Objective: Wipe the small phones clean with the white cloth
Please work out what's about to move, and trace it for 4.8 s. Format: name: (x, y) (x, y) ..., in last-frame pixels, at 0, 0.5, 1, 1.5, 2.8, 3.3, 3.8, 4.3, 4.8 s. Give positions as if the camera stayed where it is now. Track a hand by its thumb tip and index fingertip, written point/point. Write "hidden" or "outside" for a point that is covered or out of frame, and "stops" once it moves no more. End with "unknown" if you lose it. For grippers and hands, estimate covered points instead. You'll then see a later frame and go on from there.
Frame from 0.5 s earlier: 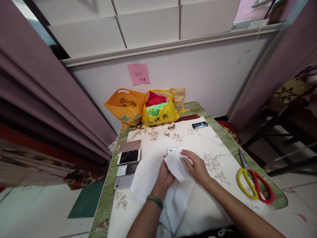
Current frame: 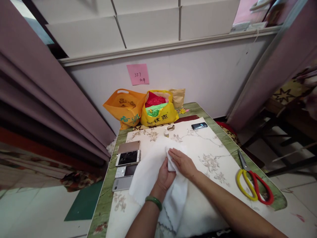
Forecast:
white cloth: (161, 184) (160, 186) (159, 184) (161, 185) (163, 185) (168, 188) (167, 189) (165, 187) (164, 185)
left hand: (170, 157)/(175, 152) (167, 157)/(175, 156) (169, 158)/(174, 154) (170, 158)/(177, 156) (175, 162)/(175, 154) (175, 162)/(175, 155) (170, 159)/(177, 158) (173, 159)/(179, 158) (168, 157)/(179, 157)
right hand: (174, 159)/(168, 152) (176, 178)/(169, 171) (172, 159)/(166, 151) (179, 174)/(171, 169) (179, 204)/(173, 192) (203, 230)/(214, 230) (175, 167)/(175, 161) (176, 160)/(173, 156) (194, 158)/(193, 157)

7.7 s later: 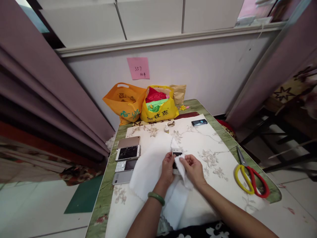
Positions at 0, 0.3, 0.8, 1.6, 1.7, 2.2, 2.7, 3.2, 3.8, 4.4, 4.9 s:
small white smartphone: (177, 161) (181, 166) (179, 156) (182, 155) (181, 155) (187, 157) (188, 161) (180, 154) (184, 161) (181, 156) (182, 151)
white cloth: (161, 180) (162, 178) (163, 178) (169, 179) (168, 178) (167, 176) (167, 178) stops
left hand: (175, 155)/(175, 154) (181, 158)/(181, 155) (183, 160)/(181, 159) (180, 154)/(176, 157) (180, 148)/(177, 153) (188, 157)/(183, 150) (191, 165)/(187, 162) (179, 148)/(177, 150) (187, 154)/(185, 152) (185, 157)/(182, 154) (185, 150)/(183, 152)
right hand: (181, 158)/(184, 160) (184, 150)/(185, 156) (190, 150)/(189, 156) (188, 155)/(187, 161) (188, 156)/(186, 161) (191, 153)/(188, 159) (197, 151)/(193, 156) (193, 152)/(191, 157) (189, 155)/(188, 162) (202, 151)/(194, 152) (193, 154)/(188, 155)

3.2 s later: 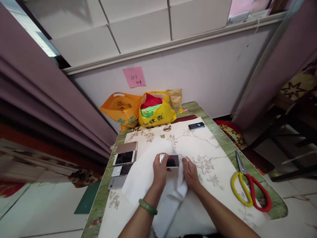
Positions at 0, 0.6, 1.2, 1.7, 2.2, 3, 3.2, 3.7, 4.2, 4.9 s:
small white smartphone: (170, 161) (173, 168) (171, 163) (171, 158) (177, 169) (177, 166) (177, 171) (177, 160) (172, 162) (170, 157)
left hand: (168, 155)/(167, 156) (176, 161)/(175, 159) (174, 164)/(172, 161) (173, 157)/(173, 158) (180, 169)/(180, 168) (181, 165)/(180, 166) (180, 171)/(180, 171) (175, 162)/(173, 162) (172, 164)/(170, 164) (169, 157)/(167, 163)
right hand: (184, 159)/(182, 164) (179, 162)/(179, 169) (193, 158)/(186, 158) (183, 161)/(179, 162) (184, 159)/(182, 166) (184, 159)/(182, 165) (186, 158)/(184, 164) (188, 158)/(185, 161) (184, 160)/(183, 166) (177, 163)/(177, 169)

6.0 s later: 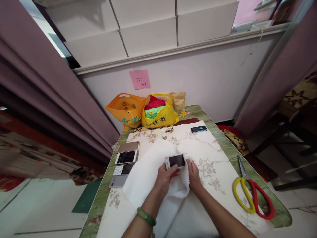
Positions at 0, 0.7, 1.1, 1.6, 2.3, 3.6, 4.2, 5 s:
small white smartphone: (175, 161) (170, 163) (173, 169) (178, 171) (174, 166) (174, 166) (174, 165) (178, 171)
left hand: (176, 164)/(174, 162) (173, 164)/(170, 165) (176, 168)/(176, 167) (182, 177)/(179, 175) (174, 165)/(172, 165) (176, 170)/(172, 169) (175, 166)/(173, 161) (181, 178)/(180, 177)
right hand: (188, 160)/(186, 165) (180, 165)/(180, 170) (179, 166)/(179, 171) (188, 161)/(187, 167) (185, 163)/(186, 170) (187, 161)/(186, 167) (185, 162)/(184, 168) (188, 161)/(186, 168)

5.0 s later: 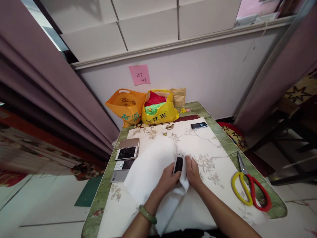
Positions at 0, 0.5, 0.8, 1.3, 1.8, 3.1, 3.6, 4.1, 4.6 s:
small white smartphone: (178, 166) (170, 163) (169, 162) (162, 161) hidden hidden (160, 167) (164, 163) (164, 164)
white cloth: (158, 182) (159, 183) (160, 184) (151, 187) (149, 181) (150, 186) (149, 185) (150, 186) (153, 192)
left hand: (181, 173)/(180, 171) (170, 164)/(172, 158) (166, 162)/(168, 155) (158, 159)/(166, 158) (156, 160)/(161, 156) (154, 160)/(163, 154) (154, 160)/(165, 154) (158, 158)/(166, 155) (159, 159)/(166, 154)

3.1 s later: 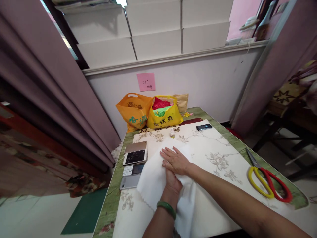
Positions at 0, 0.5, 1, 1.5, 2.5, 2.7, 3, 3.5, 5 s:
small white smartphone: hidden (175, 166) (178, 161) (178, 162) (179, 164) (175, 160) (174, 157) (181, 169) (186, 162)
white cloth: (166, 186) (167, 186) (169, 186) (172, 192) (174, 190) (173, 190) (172, 181) (172, 178) (172, 182)
left hand: (167, 159)/(176, 153) (168, 158)/(178, 152) (172, 157)/(179, 153) (173, 157)/(179, 152) (173, 158)/(179, 156) (173, 160)/(178, 158) (171, 160)/(174, 154) (182, 158)/(190, 156) (187, 160)/(189, 167)
right hand: (163, 165)/(160, 153) (171, 153)/(171, 141) (188, 211)/(184, 197) outside/(209, 233) (191, 154)/(189, 156) (179, 163)/(175, 157) (175, 174)/(169, 159) (182, 158)/(182, 143) (187, 153)/(187, 152)

